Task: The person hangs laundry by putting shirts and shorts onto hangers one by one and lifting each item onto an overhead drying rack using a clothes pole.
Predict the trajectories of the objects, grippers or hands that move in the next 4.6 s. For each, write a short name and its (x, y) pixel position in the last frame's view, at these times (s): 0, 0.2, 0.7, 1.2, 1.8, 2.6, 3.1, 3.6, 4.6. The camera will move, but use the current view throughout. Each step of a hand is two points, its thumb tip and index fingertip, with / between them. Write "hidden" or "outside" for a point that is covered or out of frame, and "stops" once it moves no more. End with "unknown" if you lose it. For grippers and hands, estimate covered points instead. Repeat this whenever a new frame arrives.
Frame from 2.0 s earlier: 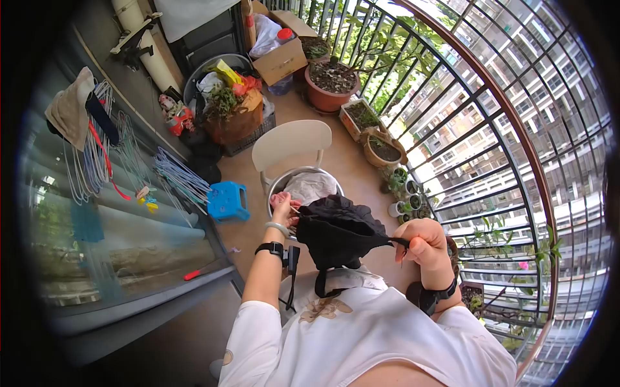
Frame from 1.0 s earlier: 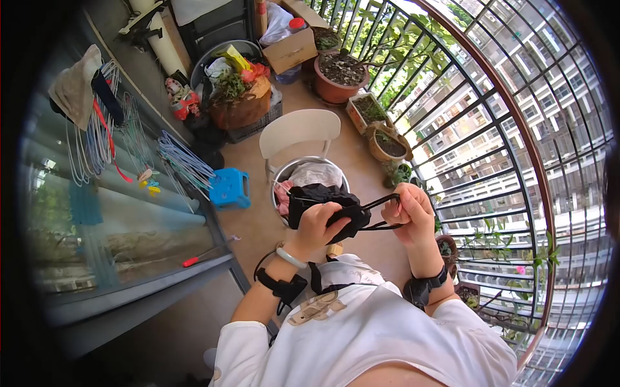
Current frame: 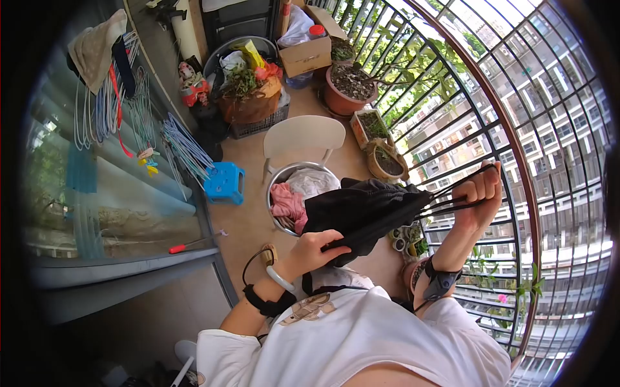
black drawstring shorts: (362, 215) (362, 221) (382, 221) (390, 224) (374, 233) (368, 228) (397, 229) (376, 230) (383, 246)
left hand: (346, 252)/(340, 239) (350, 246)/(345, 231) (333, 252)/(322, 243) (382, 226)/(386, 204) (346, 232)/(353, 223) (329, 222)/(337, 217) (373, 230)/(375, 214) (322, 217)/(330, 210) (386, 225)/(400, 205)
right hand: (499, 164)/(497, 185) (512, 161)/(509, 182) (534, 159)/(531, 181) (509, 188)/(494, 211) (513, 195)/(508, 217) (523, 201)/(523, 213) (529, 176)/(527, 191) (543, 199)/(537, 218) (529, 188)/(521, 208)

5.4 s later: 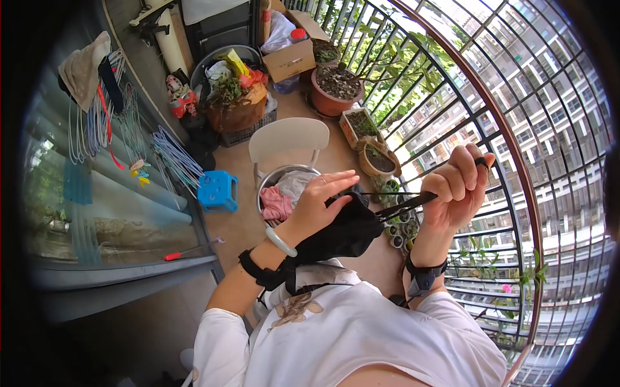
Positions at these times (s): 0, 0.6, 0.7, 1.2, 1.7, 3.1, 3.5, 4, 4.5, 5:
black drawstring shorts: (341, 230) (343, 218) (339, 222) (330, 217) (348, 219) (350, 207) (342, 186) (345, 172) (313, 177) (353, 152)
white wire hanger: hidden hidden hidden (313, 210) (340, 199) (344, 189) (325, 169) (344, 143) (317, 142) (351, 129)
left hand: (350, 202)/(358, 194) (349, 228)/(345, 218) (343, 224)/(338, 216) (304, 192)/(305, 177) (340, 202)/(333, 206) (326, 170)/(323, 188) (281, 119)/(283, 145) (328, 99)/(328, 123) (285, 109)/(281, 84) (278, 156)/(278, 144)
right hand: (490, 159)/(483, 174) (500, 142)/(494, 153) (491, 136)/(487, 149) (506, 145)/(502, 157) (498, 159)/(494, 168) (371, 163)/(377, 156) (409, 179)/(411, 169) (383, 183)/(388, 160) (321, 122)/(330, 124) (363, 111)/(372, 111)

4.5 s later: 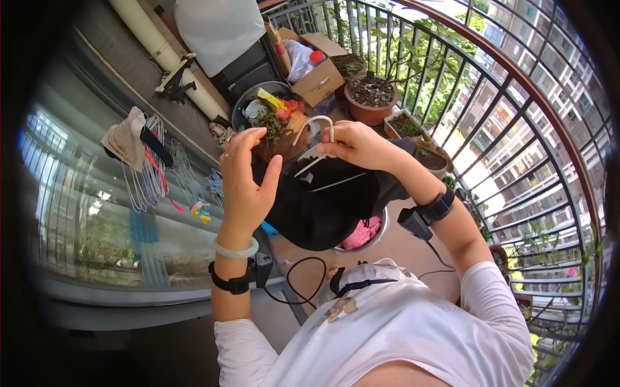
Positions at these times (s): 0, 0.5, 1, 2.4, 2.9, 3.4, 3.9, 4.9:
black drawstring shorts: (327, 198) (353, 170) (343, 199) (363, 207) (359, 207) (324, 208) (312, 224) (318, 209)
white wire hanger: (325, 167) (346, 150) (355, 168) (329, 196) (324, 201) (319, 190) (310, 194) (354, 169)
left hand: (275, 154)/(265, 136) (292, 187)/(287, 178) (310, 201)/(313, 191) (314, 195)/(314, 191) (306, 204)/(306, 196) (305, 192)/(307, 184) (251, 203)/(248, 184) (256, 219)/(233, 198)
right hand: (322, 150)/(333, 149) (353, 131)/(364, 127) (364, 147)/(372, 152) (404, 162)/(393, 158) (403, 174)/(398, 166) (398, 177)/(393, 159) (319, 183)/(324, 177) (366, 153)/(369, 156)

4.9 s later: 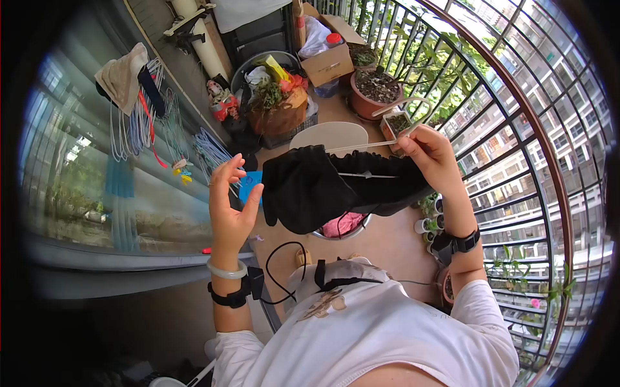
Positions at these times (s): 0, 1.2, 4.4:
black drawstring shorts: (334, 189) (350, 178) (498, 101)
white wire hanger: (383, 155) (429, 157) (534, 41)
metal clothes pole with red handle: hidden (217, 242) (397, 97)
left hand: (260, 188)/(240, 158) (204, 250)/(199, 245) (307, 232)/(306, 231)
right hand: (400, 142)/(399, 146) (451, 147)/(445, 151) unknown

